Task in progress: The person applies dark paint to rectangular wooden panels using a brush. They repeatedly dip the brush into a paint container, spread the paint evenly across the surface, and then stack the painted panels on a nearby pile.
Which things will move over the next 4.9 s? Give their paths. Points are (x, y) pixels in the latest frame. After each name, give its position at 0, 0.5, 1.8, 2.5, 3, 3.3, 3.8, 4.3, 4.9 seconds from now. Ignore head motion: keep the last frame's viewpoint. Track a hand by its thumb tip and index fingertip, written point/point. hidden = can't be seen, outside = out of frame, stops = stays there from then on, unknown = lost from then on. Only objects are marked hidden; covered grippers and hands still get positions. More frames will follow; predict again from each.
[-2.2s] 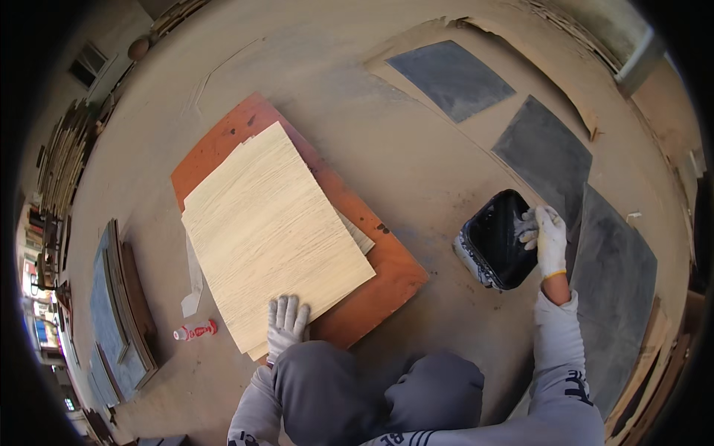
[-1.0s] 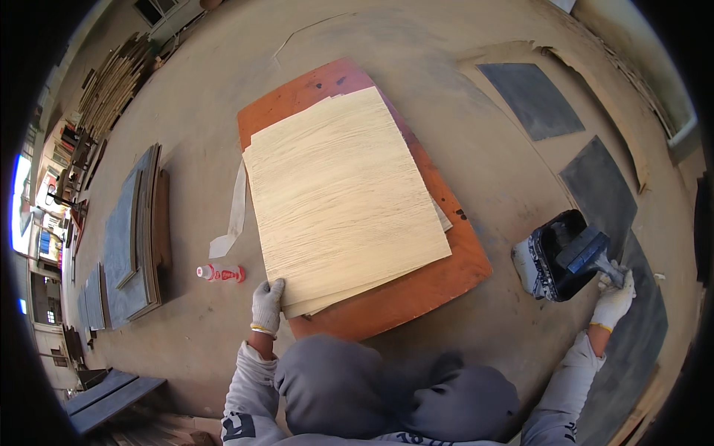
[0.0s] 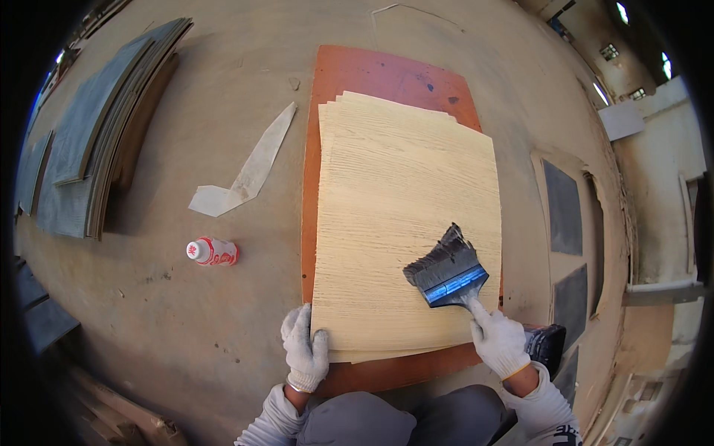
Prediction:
wide paint brush: (453, 281) (398, 220) (484, 166) (388, 287) (413, 318) (437, 268) (481, 309) (474, 283) (466, 155)
left hand: (321, 332)/(307, 307) (321, 333)/(313, 308) (323, 342)/(307, 321) (316, 343)/(301, 322) (313, 342)/(300, 321) (316, 340)/(303, 320) (313, 341)/(302, 322) (316, 342)/(305, 322) (323, 333)/(309, 312)
right hand: (472, 322)/(469, 296) (438, 252)/(421, 227) (489, 191)/(481, 181) (436, 320)/(416, 293) (449, 343)/(430, 321) (467, 303)/(455, 284) (498, 334)/(492, 320) (493, 305)/(483, 289) (474, 176)/(474, 169)

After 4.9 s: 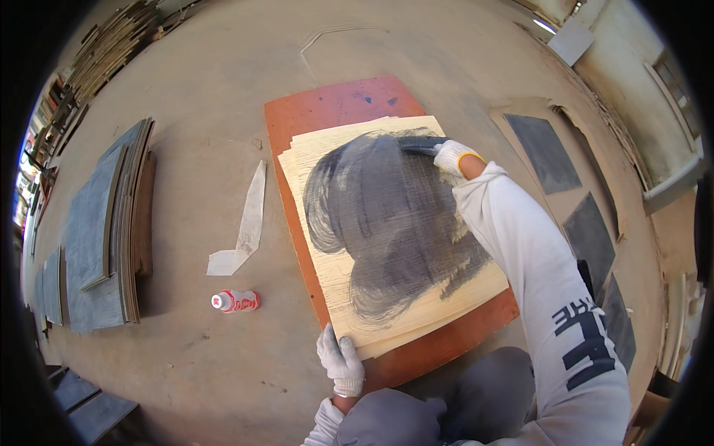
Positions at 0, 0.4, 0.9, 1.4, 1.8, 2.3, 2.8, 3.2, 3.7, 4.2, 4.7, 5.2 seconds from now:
wide paint brush: (421, 146) (414, 136) (399, 130) (359, 132) (317, 139) (303, 156) (319, 193) (314, 157) (315, 160) (333, 176) (337, 221) (326, 164)
left hand: (346, 343)/(329, 329) (350, 348)/(332, 332) (350, 349)/(330, 335) (354, 349)/(334, 333) (357, 348)/(336, 332) stops
right hand: (434, 161)/(433, 155) (426, 149)/(420, 141) (413, 136)/(413, 134) (376, 144)/(376, 141) (333, 152)/(334, 152) (337, 161)/(331, 158) (357, 176)/(335, 176) (345, 146)/(331, 144) (341, 145)/(327, 145) (363, 172)/(352, 173) (366, 201)/(351, 202) (350, 142)/(337, 141)

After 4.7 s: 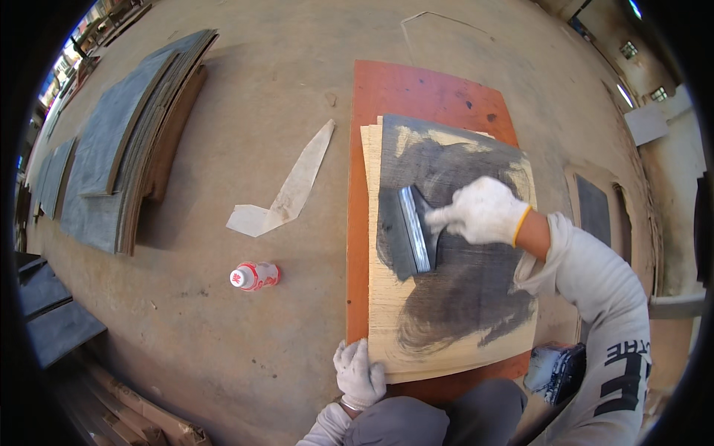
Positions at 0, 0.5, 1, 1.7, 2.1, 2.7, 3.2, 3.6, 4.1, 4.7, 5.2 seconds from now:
wide paint brush: (412, 230) (419, 158) (459, 177) (433, 149) (452, 131) (472, 148) (484, 196) (490, 202) (431, 232) (476, 267) (525, 250)
left hand: (380, 364)/(365, 341) (380, 364)/(366, 341) (381, 363)/(366, 339) (375, 362)/(361, 340) (382, 362)/(366, 339) (379, 362)/(365, 339) (372, 361)/(356, 339) (366, 355)/(350, 332) (363, 346)/(348, 324) (455, 306)/(455, 276) (505, 262)/(517, 245)
right hand: (453, 223)/(435, 215) (457, 148)/(439, 138) (490, 194)/(477, 180) (467, 163)/(464, 158) (458, 155)/(457, 157) (491, 170)/(490, 168) (505, 214)/(499, 204) (503, 229)/(501, 219) (437, 265)/(434, 250) (484, 314)/(461, 306) (517, 392)/(525, 384)

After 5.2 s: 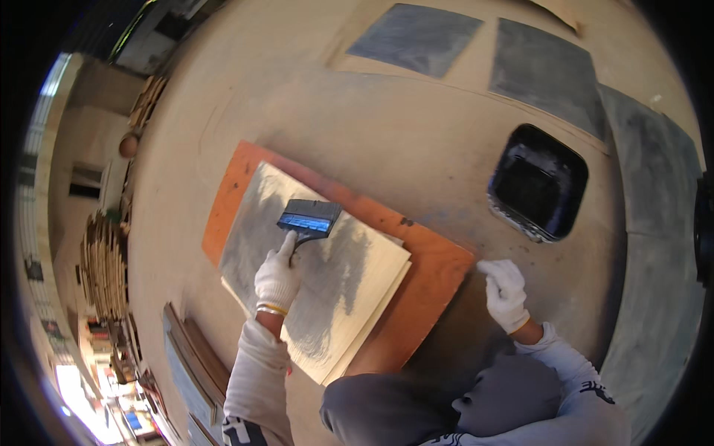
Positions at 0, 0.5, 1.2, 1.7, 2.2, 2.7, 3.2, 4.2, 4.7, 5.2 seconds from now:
wide paint brush: (307, 221) (540, 180) (532, 173) (531, 169) (537, 179) (562, 180) (586, 152) (443, 193) (341, 254) (273, 182)
left hand: (296, 256)/(294, 233) (514, 188)/(518, 181) (513, 183)/(510, 180) (538, 202)/(535, 197) (532, 211)/(529, 202) (540, 209)/(539, 202) (544, 191)/(542, 173) (404, 243)/(401, 207) (316, 282)/(320, 261) (252, 204)/(256, 189)
right hand: (491, 277)/(481, 267) (480, 346)/(473, 339) (477, 343)/(471, 338) (485, 338)/(479, 332) (490, 336)/(485, 328) (483, 337)/(477, 332) (479, 340)/(472, 334) (484, 336)/(478, 330) (491, 334)/(483, 330) (490, 341)/(482, 335)

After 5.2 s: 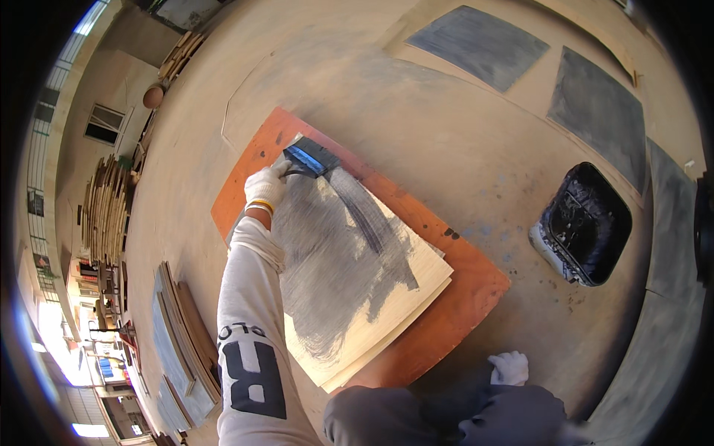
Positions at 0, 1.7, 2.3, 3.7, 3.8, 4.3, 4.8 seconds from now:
wide paint brush: (307, 159) (355, 277) (387, 282) (327, 352) (330, 349) (315, 353) (285, 332)
left hand: (279, 179)/(287, 164) (322, 304)/(323, 280) (344, 261)/(355, 255) (293, 336)/(298, 332) (294, 333)/(298, 330) (279, 340)/(287, 333) (270, 360)/(266, 351)
right hand: (497, 368)/(491, 361) (489, 366)/(486, 359) (492, 364)/(489, 357) (498, 362)/(493, 355) (499, 360)/(493, 353) (504, 357)/(498, 350) (509, 350)/(502, 346)

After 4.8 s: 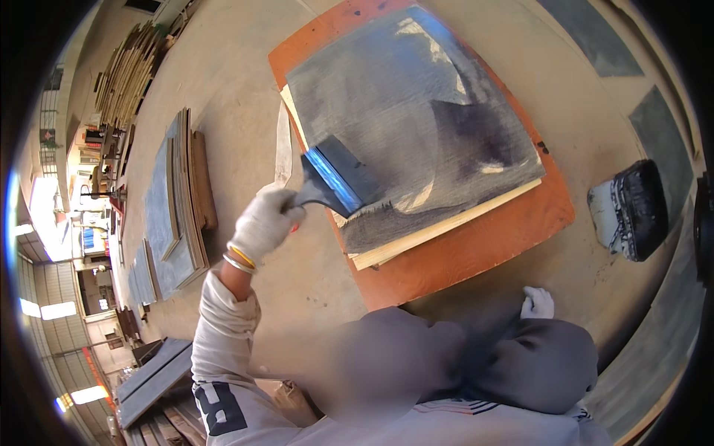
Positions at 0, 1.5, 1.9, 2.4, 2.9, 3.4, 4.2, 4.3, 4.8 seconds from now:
wide paint brush: (334, 181) (369, 170) (376, 192) (381, 183) (380, 184) (342, 143) (371, 195) (402, 156) (370, 145)
left hand: (303, 210)/(299, 200) (383, 287)/(369, 276) (386, 284)/(372, 274) (384, 285)/(372, 274) (382, 284)/(375, 277) (381, 285)/(374, 278) (378, 285)/(371, 278) stops
right hand: (529, 297)/(526, 290) (402, 157)/(377, 154) (413, 186)/(383, 181) (418, 178)/(391, 170) (413, 164)/(387, 162) (370, 127)/(356, 125) (409, 172)/(390, 170) (437, 154)/(418, 147) (407, 146)/(395, 138)

